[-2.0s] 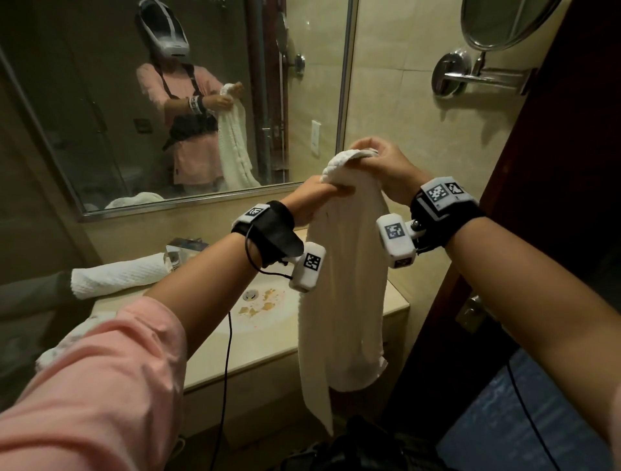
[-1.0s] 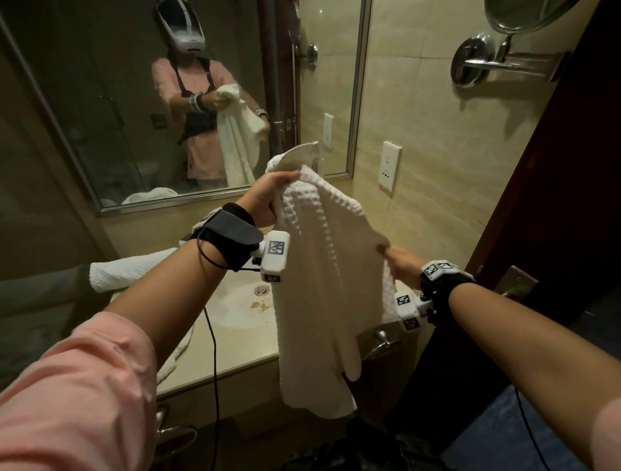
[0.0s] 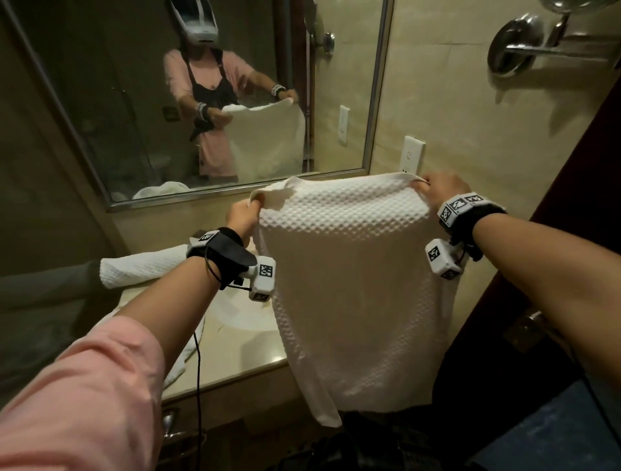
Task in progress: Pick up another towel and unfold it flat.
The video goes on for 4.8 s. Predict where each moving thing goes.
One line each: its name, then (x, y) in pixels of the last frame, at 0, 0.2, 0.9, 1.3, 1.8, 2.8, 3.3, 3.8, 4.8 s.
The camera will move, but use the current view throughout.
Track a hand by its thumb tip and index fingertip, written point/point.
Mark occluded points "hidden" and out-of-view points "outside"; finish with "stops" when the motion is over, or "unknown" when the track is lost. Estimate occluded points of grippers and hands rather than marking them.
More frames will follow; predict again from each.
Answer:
white textured towel with flower emblem: (357, 296) (345, 275) (330, 265) (323, 272) (324, 273) (328, 284) (332, 287) stops
left hand: (262, 194)/(265, 214) (250, 185)/(257, 203) (238, 208)/(243, 224) (239, 225)/(235, 230) (253, 242)/(242, 238) (250, 245)/(240, 247) (260, 274)/(253, 281) (282, 297)/(274, 302) (304, 322)/(290, 323)
right hand: (412, 180)/(421, 188) (387, 164)/(397, 173) (334, 180)/(341, 185) (328, 196)/(336, 199) (336, 206)/(336, 205) (344, 233)/(349, 232) (357, 245)/(362, 243) (371, 265)/(375, 261) (384, 313)/(387, 310)

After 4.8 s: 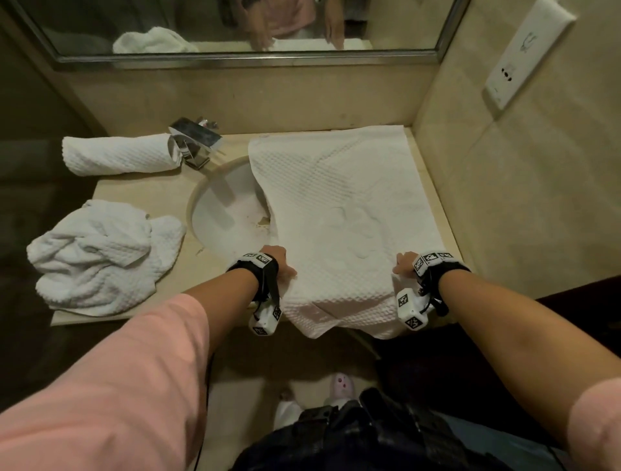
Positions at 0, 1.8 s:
left hand: (296, 269)/(280, 264) (249, 296)/(246, 296)
right hand: (397, 270)/(402, 265) (432, 284)/(431, 289)

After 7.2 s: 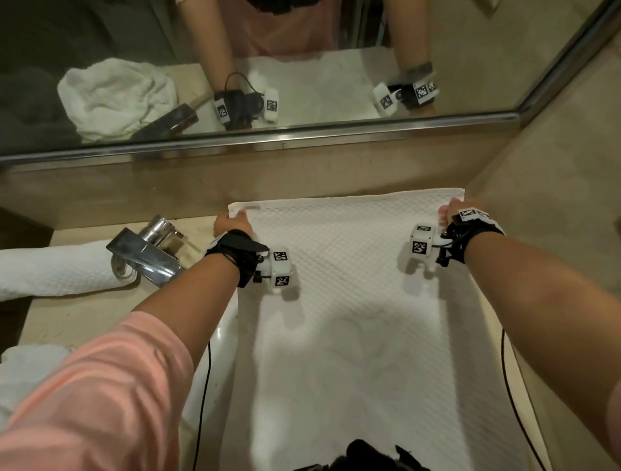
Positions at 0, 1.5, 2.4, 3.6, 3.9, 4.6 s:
white textured towel with flower emblem: (354, 330) (344, 371) (344, 371) (360, 363) (365, 358) (367, 357)
left hand: (239, 208)/(230, 217) (224, 315)/(229, 325) (219, 343)/(215, 362) (257, 339)/(266, 344) (265, 319)/(263, 312) (277, 281)/(266, 260)
right hand: (449, 197)/(448, 200) (411, 300)/(415, 293) (270, 406)/(265, 396) (256, 457)/(259, 444) (289, 460)/(283, 453) (325, 463)/(341, 453)

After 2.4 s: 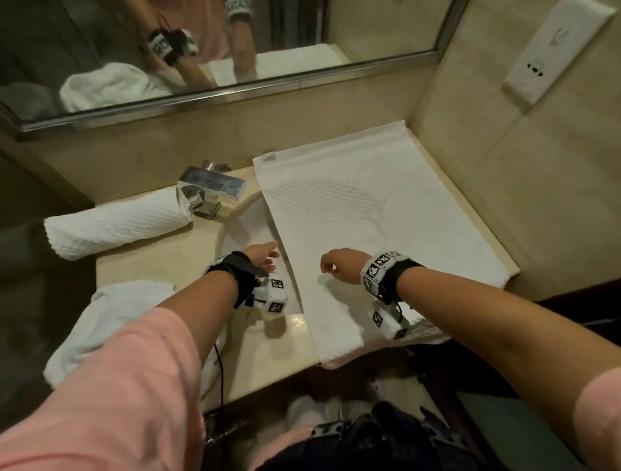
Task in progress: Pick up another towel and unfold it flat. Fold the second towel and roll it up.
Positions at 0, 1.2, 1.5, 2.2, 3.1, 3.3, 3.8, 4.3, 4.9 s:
white textured towel with flower emblem: (374, 238) (383, 228) (385, 224) (386, 226) (405, 228) (419, 232) (426, 236) (414, 226) (406, 220)
left hand: (279, 244)/(279, 259) (305, 237)/(312, 240) (308, 220)/(301, 224) (310, 191)/(293, 187) (365, 159)/(349, 132) (395, 153)/(378, 123) (440, 177)/(427, 149) (384, 178)/(381, 175) (342, 149)/(350, 142)
right hand: (333, 268)/(325, 269) (336, 298)/(333, 295) (361, 284)/(354, 288) (385, 278)/(394, 265) (482, 301)/(452, 290) (513, 296)/(485, 289) (529, 277)/(521, 274) (492, 232)/(486, 232) (415, 141)/(421, 152)

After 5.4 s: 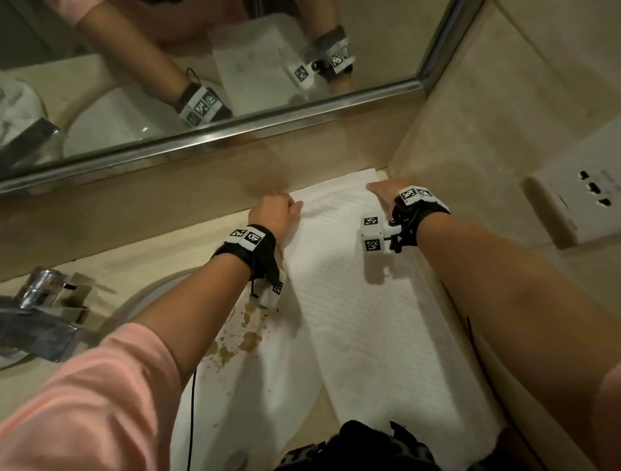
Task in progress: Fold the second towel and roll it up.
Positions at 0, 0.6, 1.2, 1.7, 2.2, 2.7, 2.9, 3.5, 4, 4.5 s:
left hand: (297, 200)/(291, 208) (282, 208)/(280, 203) (275, 210)/(278, 200) (295, 216)/(299, 215) (291, 215)/(297, 215) (280, 211)/(277, 201) (280, 212)/(275, 194) (291, 208)/(285, 197) (278, 202)/(271, 204) (274, 202)/(266, 201)
right hand: (364, 184)/(373, 197) (373, 181)/(375, 180) (377, 177)/(379, 175) (377, 179)/(383, 175) (386, 189)/(379, 183) (382, 199)/(369, 191) (380, 191)/(369, 184) (396, 195)/(398, 182) (373, 185)/(365, 181) (367, 180)/(369, 180)

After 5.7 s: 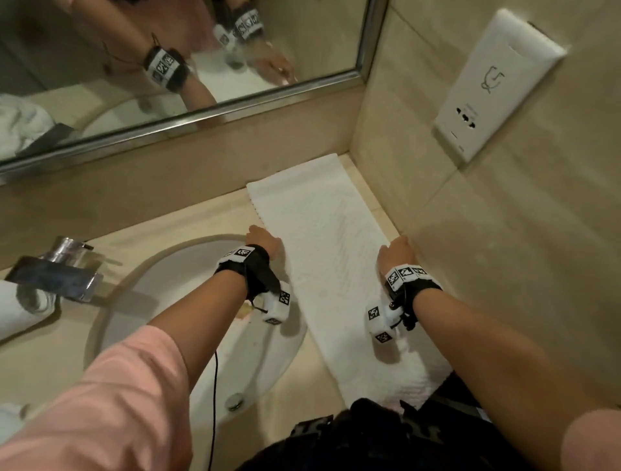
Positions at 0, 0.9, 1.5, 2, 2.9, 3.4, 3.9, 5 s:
white textured towel with flower emblem: (340, 277) (340, 284) (338, 284) (350, 300) (341, 325) (341, 324) (345, 322) (354, 333)
left hand: (277, 239)/(257, 236) (295, 268)/(293, 282) (302, 264)/(296, 283) (325, 317)/(318, 332) (317, 379)/(318, 385) (311, 390)/(310, 397) (327, 418)/(317, 420) (317, 448)/(319, 452)
right hand: (387, 248)/(398, 246) (398, 255)/(396, 251) (395, 253)/(405, 256) (425, 310)/(437, 308) (430, 354)/(435, 375) (431, 359)/(436, 362) (431, 360)/(440, 353) (430, 386)/(433, 393)

